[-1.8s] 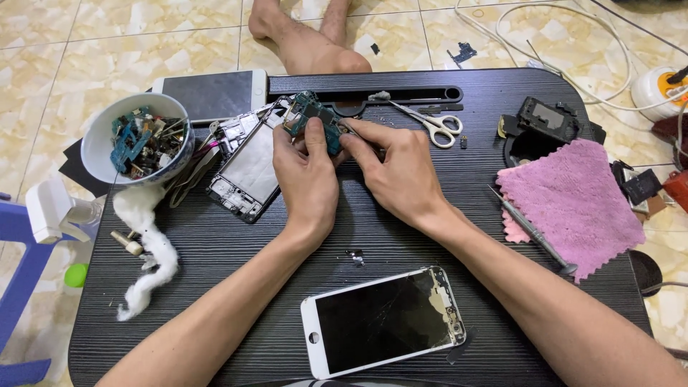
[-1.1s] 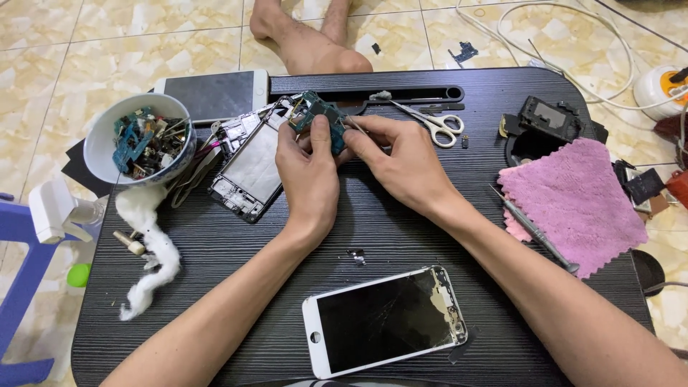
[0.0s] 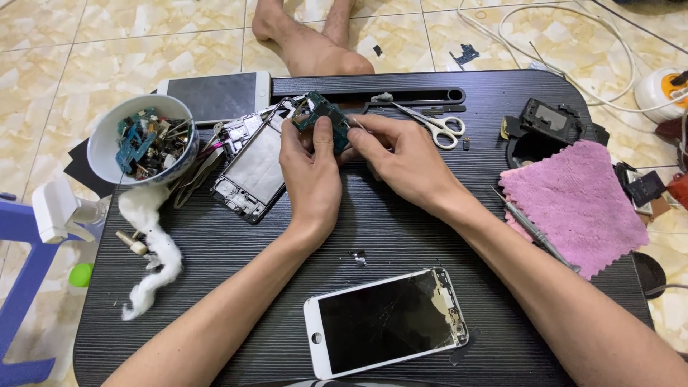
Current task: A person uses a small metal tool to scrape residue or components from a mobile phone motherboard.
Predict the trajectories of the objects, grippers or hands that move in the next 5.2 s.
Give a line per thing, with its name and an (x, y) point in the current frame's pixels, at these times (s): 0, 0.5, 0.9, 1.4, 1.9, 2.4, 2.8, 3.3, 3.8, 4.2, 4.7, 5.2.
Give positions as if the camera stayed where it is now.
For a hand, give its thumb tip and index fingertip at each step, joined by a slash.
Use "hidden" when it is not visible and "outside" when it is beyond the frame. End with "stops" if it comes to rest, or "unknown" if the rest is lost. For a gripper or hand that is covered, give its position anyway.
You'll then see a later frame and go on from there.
small metal tweezers: (364, 130) (374, 122) (381, 124) (366, 126) stops
right hand: (354, 136)/(338, 122) (367, 124)/(360, 126) (373, 125)/(368, 100) (371, 126)/(363, 120) (369, 127)/(361, 121) (369, 126)/(357, 118) (367, 127)/(357, 117) (367, 127)/(360, 124) (368, 125)/(362, 126) (367, 125)/(361, 121) stops

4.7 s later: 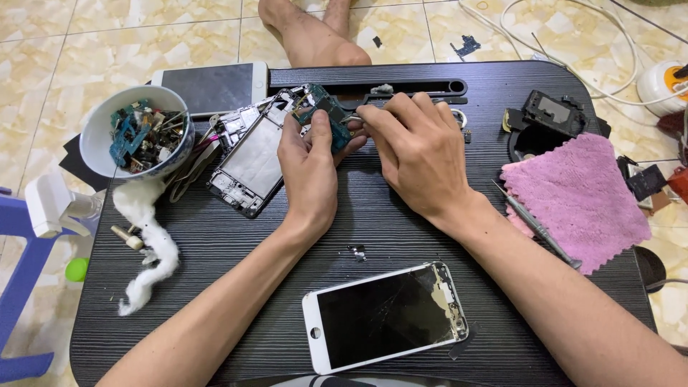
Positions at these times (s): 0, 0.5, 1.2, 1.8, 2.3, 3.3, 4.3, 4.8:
right hand: (368, 117)/(358, 108) (369, 117)/(360, 111) (368, 118)/(359, 111) (375, 120)/(361, 116) (373, 115)/(362, 107) (374, 123)/(377, 131) (373, 124)/(369, 136) (375, 132)/(373, 142)

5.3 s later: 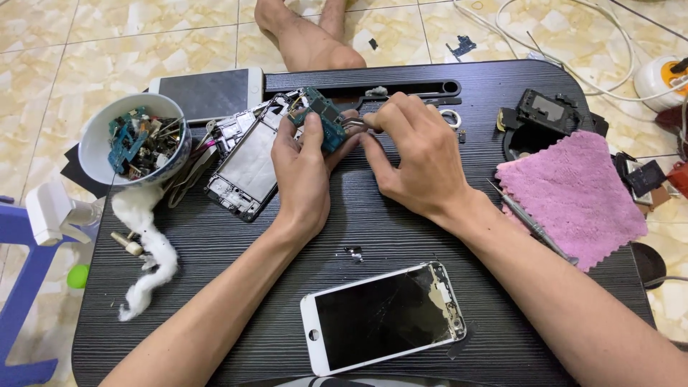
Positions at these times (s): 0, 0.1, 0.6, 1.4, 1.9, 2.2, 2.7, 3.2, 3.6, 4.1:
blue-green phone motherboard: (320, 114) (321, 114) (328, 116) (334, 116) (335, 118) (331, 118) (337, 121) (340, 120) (344, 121) (338, 121)
small metal tweezers: (363, 125) (363, 126) (358, 129) (379, 120) (379, 122) (373, 134) (364, 130) (370, 126) stops
left hand: (307, 113)/(318, 107) (308, 112)/(318, 104) (310, 117)/(321, 98) (339, 128)/(325, 103) (334, 119)/(335, 110) (328, 120)/(326, 108) (341, 127)/(329, 113) (345, 126)/(338, 108) (351, 128)/(341, 105) (341, 122)/(332, 106)
right hand: (361, 129)/(366, 127) (363, 126)/(366, 128) (358, 129)/(359, 132) (370, 119)/(367, 113) (370, 117)/(363, 118) (358, 134)/(357, 132) (356, 127)/(349, 114) (359, 127)/(351, 116) (369, 129)/(354, 114) (368, 130)/(348, 110)

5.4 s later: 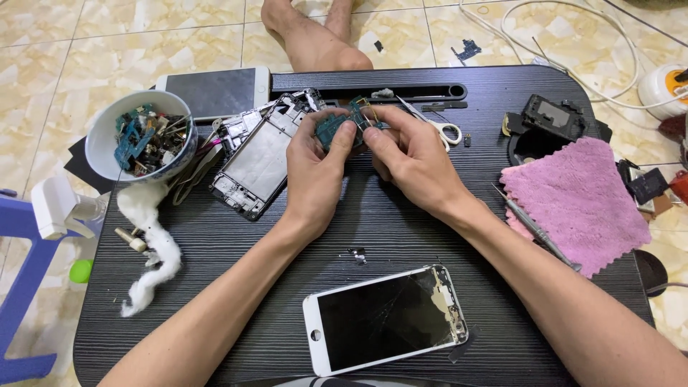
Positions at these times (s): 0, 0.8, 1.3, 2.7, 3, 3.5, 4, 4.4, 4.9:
right hand: (371, 134)/(355, 117) (365, 134)/(353, 116) (355, 136)/(356, 115) (359, 134)/(359, 103) (358, 133)/(355, 109) (353, 131)/(355, 100) (368, 136)/(358, 98) (368, 136)/(357, 110) (367, 138)/(354, 113)

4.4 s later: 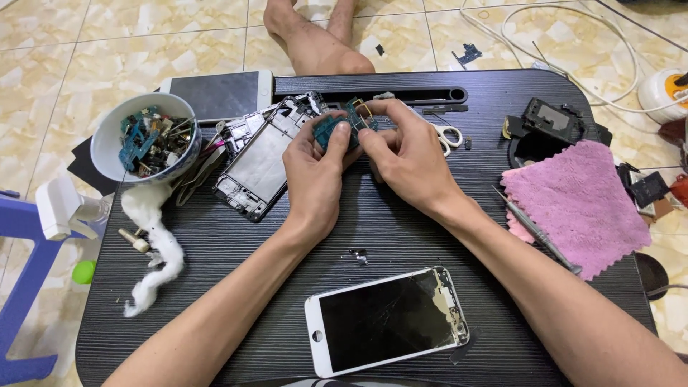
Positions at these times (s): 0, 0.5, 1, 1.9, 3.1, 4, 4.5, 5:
left hand: (343, 125)/(343, 112) (341, 128)/(340, 117) (331, 133)/(330, 119) (338, 128)/(337, 115) (326, 127)/(328, 113) (340, 127)/(338, 114) stops
right hand: (370, 136)/(359, 111) (369, 139)/(356, 114) (355, 140)/(355, 115) (363, 137)/(353, 111) (370, 126)/(355, 103) (365, 134)/(355, 106) stops

